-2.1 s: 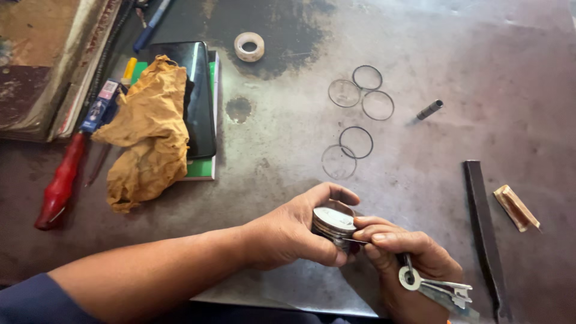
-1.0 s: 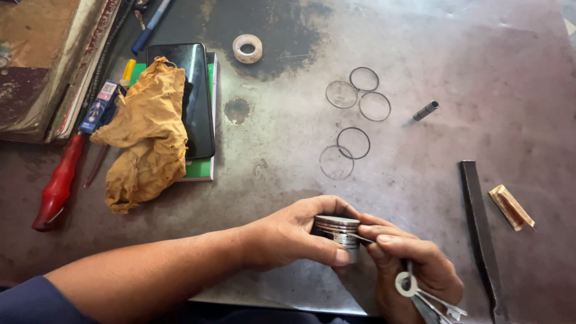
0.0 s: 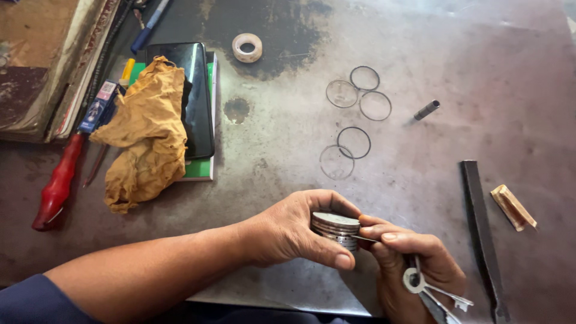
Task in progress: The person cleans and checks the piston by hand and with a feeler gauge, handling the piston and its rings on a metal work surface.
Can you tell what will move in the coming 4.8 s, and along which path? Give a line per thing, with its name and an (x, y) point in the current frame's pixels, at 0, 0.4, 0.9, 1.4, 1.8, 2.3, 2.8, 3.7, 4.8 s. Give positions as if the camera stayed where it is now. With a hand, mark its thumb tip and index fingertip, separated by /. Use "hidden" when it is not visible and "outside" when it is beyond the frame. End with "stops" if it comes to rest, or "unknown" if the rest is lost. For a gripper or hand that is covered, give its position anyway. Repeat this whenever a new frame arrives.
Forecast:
bunch of keys with thin metal blade: (415, 278) (408, 280) (411, 277) (405, 278) (408, 271) (407, 271) (410, 270) (416, 275) (392, 274)
left hand: (347, 263)/(360, 222) (345, 267)/(367, 222) (339, 263)/(369, 223) (330, 262)/(360, 193) (320, 267)/(358, 197) (322, 261)/(356, 192) (322, 259)/(358, 200) (341, 244)/(353, 205) (349, 250)/(356, 212)
right hand: (381, 243)/(388, 240) (372, 246)/(380, 246) (373, 244)/(381, 240) (369, 245)/(374, 246) (370, 242)/(376, 241) (368, 241)/(376, 239) (372, 244)/(377, 238) (380, 240)/(387, 240) (368, 230)/(369, 226)

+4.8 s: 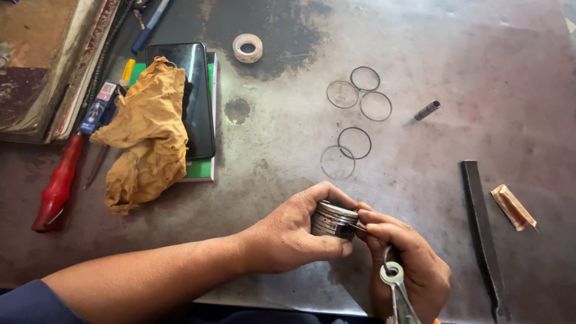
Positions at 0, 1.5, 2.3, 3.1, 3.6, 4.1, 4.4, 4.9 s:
left hand: (350, 250)/(357, 212) (342, 254)/(360, 214) (337, 260)/(360, 218) (341, 258)/(355, 222) (342, 255)/(354, 222) (339, 259)/(355, 223) (340, 264)/(355, 225) (338, 258)/(356, 202)
right hand: (368, 229)/(370, 226) (377, 237)/(376, 231) (368, 247)/(371, 236) (364, 261)/(370, 234) (371, 254)/(370, 234) (367, 242)/(369, 233) (374, 252)/(370, 236) (370, 244)/(369, 237)

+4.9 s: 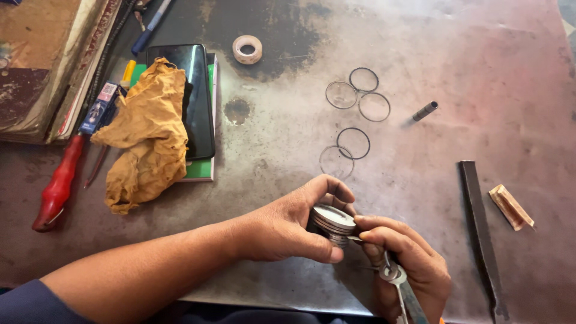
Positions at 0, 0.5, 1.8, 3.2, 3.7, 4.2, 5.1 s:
metal piston: (331, 224) (331, 224) (330, 227) (327, 227) (329, 228) (323, 212) (334, 202)
bunch of keys with thin metal blade: (393, 274) (393, 272) (377, 271) (388, 276) (387, 278) (410, 275) (413, 267)
left hand: (335, 256)/(353, 200) (333, 258)/(353, 201) (338, 258)/(348, 197) (340, 264)/(348, 198) (336, 263)/(348, 201) (338, 247)/(327, 170) (341, 221)/(346, 173)
right hand: (366, 242)/(365, 235) (365, 237)/(365, 234) (354, 250)/(359, 230) (363, 250)/(363, 238) (359, 243)/(361, 237) (388, 230)/(388, 226) (396, 226)/(393, 219)

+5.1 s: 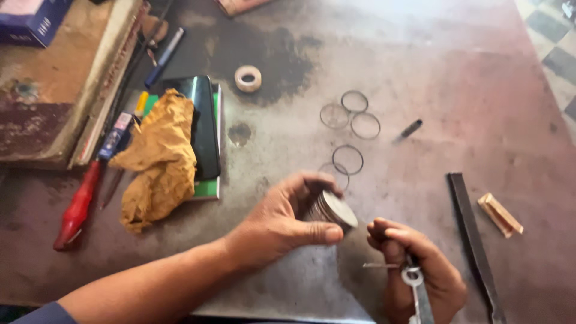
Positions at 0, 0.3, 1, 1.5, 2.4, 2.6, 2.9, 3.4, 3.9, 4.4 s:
metal piston: (331, 214) (342, 227) (334, 237) (333, 239) (325, 239) stops
bunch of keys with thin metal blade: (411, 276) (403, 280) (394, 287) (391, 287) (374, 287) (367, 287) (373, 285) (373, 282) (380, 280) (380, 284)
left hand: (338, 232)/(342, 187) (336, 240)/(345, 204) (342, 268)/(358, 220) (344, 272)/(358, 221) (342, 277)/(337, 228) (345, 274)/(333, 220) (343, 274)/(337, 213) (340, 276)/(334, 205) (337, 267)/(338, 196) (337, 270)/(341, 196)
right hand: (393, 236)/(389, 230) (379, 242)/(378, 234) (369, 248)/(370, 243) (365, 249)/(368, 243) (357, 261)/(356, 246) (351, 266)/(350, 247) (359, 259)/(356, 243) (345, 264)/(357, 241) (364, 261)/(363, 241) (361, 252)/(360, 243)

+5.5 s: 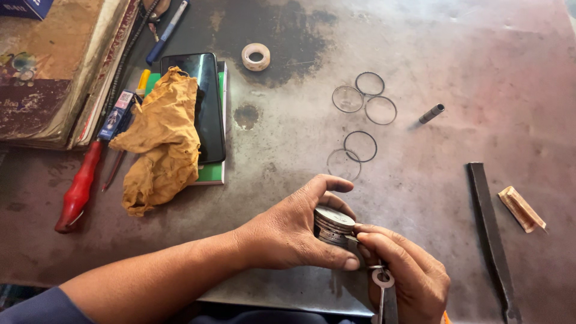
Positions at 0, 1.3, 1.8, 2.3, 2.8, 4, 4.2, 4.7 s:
metal piston: (333, 227) (331, 228) (332, 229) (332, 229) (332, 232) (337, 214) stops
bunch of keys with thin metal blade: (383, 278) (384, 277) (382, 275) (376, 276) (376, 276) (401, 272) (389, 273) (376, 272)
left hand: (349, 268)/(350, 187) (344, 259)/(341, 192) (345, 258)/(344, 197) (345, 259)/(347, 212) (347, 262)/(351, 221) (350, 250)/(345, 193) (350, 241)/(337, 192) (349, 242)/(339, 189)
right hand: (361, 246)/(367, 233) (364, 245)/(365, 233) (359, 242)/(362, 230) (354, 248)/(360, 229) (344, 271)/(361, 233) (381, 230)/(382, 222) (366, 236)/(369, 227) (357, 240)/(359, 227)

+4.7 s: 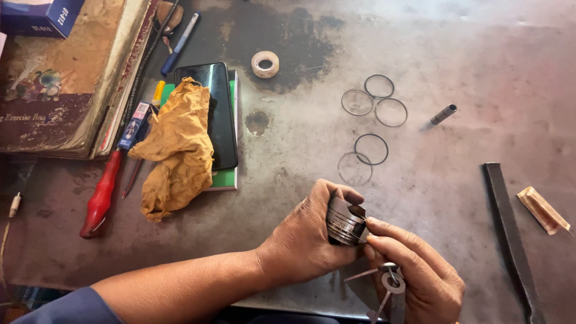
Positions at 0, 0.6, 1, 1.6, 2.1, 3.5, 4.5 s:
metal piston: (345, 222) (342, 225) (345, 227) (345, 227) (349, 231) (345, 231) (357, 226)
bunch of keys with thin metal blade: (391, 281) (387, 279) (390, 280) (393, 283) (397, 285) (397, 288) (428, 293)
left hand: (362, 250)/(350, 196) (352, 249)/(346, 208) (356, 248)/(348, 206) (357, 252)/(351, 210) (360, 254)/(357, 206) (361, 262)/(362, 208) (366, 252)/(381, 205)
right hand: (370, 248)/(372, 234) (362, 247)/(365, 236) (365, 246)/(369, 236) (367, 246)/(373, 238) (370, 247)/(378, 240) (373, 245)/(381, 239) (398, 245)/(404, 241)

